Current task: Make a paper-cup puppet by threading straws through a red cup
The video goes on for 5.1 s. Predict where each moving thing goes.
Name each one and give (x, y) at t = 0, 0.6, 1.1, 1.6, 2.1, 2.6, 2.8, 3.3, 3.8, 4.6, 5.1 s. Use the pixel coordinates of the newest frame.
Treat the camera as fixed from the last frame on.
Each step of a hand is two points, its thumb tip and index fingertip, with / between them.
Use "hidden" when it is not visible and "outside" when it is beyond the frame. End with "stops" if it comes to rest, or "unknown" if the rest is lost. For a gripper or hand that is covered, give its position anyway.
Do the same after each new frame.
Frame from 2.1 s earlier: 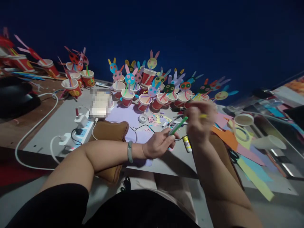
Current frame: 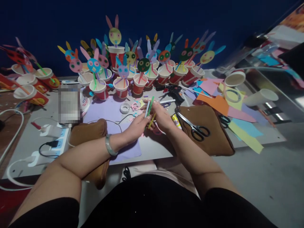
bunch of colored straws: (150, 111) (150, 117) (152, 118) (150, 118) (151, 122) (149, 123) (150, 122) (151, 120) (144, 115) (148, 119) (148, 121)
left hand: (152, 115)/(153, 121) (152, 117)/(157, 120) (156, 120)/(160, 124) (154, 117)/(157, 122) (154, 118)/(158, 122) (153, 118)/(158, 121) (154, 118)/(157, 122) (154, 118)/(157, 123) (147, 113)/(150, 116) (152, 115)/(154, 118) (153, 117)/(151, 122)
right hand: (152, 99)/(142, 103) (152, 104)/(152, 114) (153, 104)/(147, 110) (154, 105)/(147, 105) (156, 103)/(147, 104) (150, 110)/(151, 111) (151, 111)/(151, 109) (156, 101)/(156, 106) (173, 105)/(172, 104) (149, 109)/(151, 111) (149, 111)/(153, 113)

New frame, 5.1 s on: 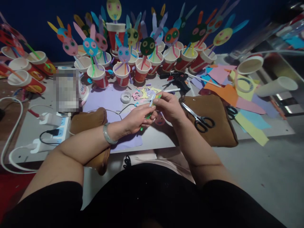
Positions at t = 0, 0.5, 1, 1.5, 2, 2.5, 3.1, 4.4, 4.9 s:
bunch of colored straws: (151, 110) (153, 107) (151, 104) (151, 112) (152, 114) (152, 114) (153, 110) (160, 107) (157, 103)
left hand: (156, 107)/(154, 111) (159, 107)/(155, 110) (152, 103)/(156, 106) (156, 107)/(159, 112) (159, 108)/(160, 114) (158, 107)/(159, 114) (160, 105)/(158, 111) (176, 94)/(166, 98) (169, 92)/(162, 97)
right hand: (151, 100)/(156, 102) (152, 101)/(158, 104) (157, 93)/(159, 100) (154, 99)/(157, 102) (154, 100)/(150, 95) (153, 101)/(151, 106) (153, 98)/(154, 104) (166, 90)/(158, 81) (167, 85)/(156, 83)

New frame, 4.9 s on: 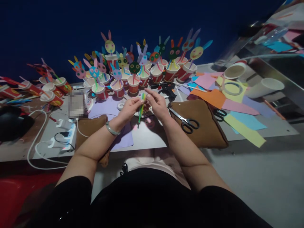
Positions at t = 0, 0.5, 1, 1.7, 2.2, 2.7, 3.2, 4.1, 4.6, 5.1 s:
large black-handled scissors: (185, 121) (185, 121) (185, 121) (184, 121) (188, 124) (158, 137) (151, 135) (150, 134) (148, 134) (147, 133)
left hand: (148, 99)/(146, 103) (144, 96)/(142, 101) (144, 96)/(140, 101) (143, 95)/(140, 99) (144, 98)/(141, 101) (144, 99)/(141, 101) (144, 98)/(142, 101) (142, 100)/(141, 103) (143, 101)/(140, 104) (144, 101)/(141, 104)
right hand: (145, 94)/(142, 93) (133, 106)/(136, 111) (131, 107)/(134, 112) (188, 128)/(193, 125) (190, 130)/(194, 129) (155, 151)/(162, 145) (148, 142)/(157, 145) (145, 139)/(154, 144) (144, 140)/(153, 147) (142, 138)/(150, 146)

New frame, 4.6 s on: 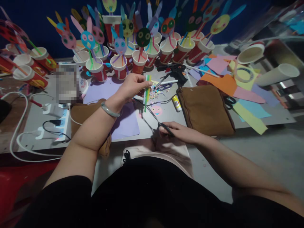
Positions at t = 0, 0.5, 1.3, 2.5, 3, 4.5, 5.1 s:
large black-handled scissors: (159, 122) (158, 121) (156, 118) (157, 117) (156, 116) (153, 112) (155, 111)
right hand: (156, 130)/(163, 136) (154, 128)/(161, 135) (153, 123)/(161, 130) (153, 120)/(163, 126) (152, 120)/(162, 126) (150, 115)/(157, 125) (153, 115)/(163, 123)

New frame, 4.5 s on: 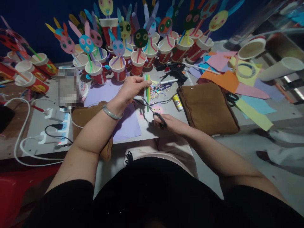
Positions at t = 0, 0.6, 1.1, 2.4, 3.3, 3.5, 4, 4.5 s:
bunch of colored straws: (147, 91) (147, 89) (146, 88) (154, 94) (150, 95) (150, 98) (152, 98) (152, 100)
large black-handled scissors: (154, 113) (156, 112) (178, 109) (169, 110) stops
left hand: (153, 81)/(151, 85) (152, 79)/(150, 83) (151, 74)/(148, 81) (165, 87)/(158, 91) (163, 86)/(154, 92) (164, 88)/(154, 94) (162, 87)/(158, 96) (162, 87)/(159, 94)
right hand: (151, 115)/(158, 126) (154, 115)/(164, 123) (170, 117)/(183, 119) (166, 92)/(164, 92) (153, 81)/(153, 84) (152, 82)/(153, 86) (154, 81)/(156, 84) (156, 82)/(152, 81)

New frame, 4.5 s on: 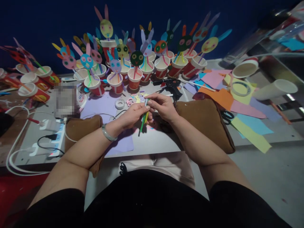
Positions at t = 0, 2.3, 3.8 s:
bunch of colored straws: (144, 117) (142, 97) (133, 104)
small white tape roll: (120, 104) (140, 89) (146, 97)
left hand: (154, 105)/(151, 110) (146, 98)/(146, 103) (145, 102)/(139, 101)
right hand: (147, 101)/(145, 98) (147, 80)/(148, 90) (143, 102)/(142, 100)

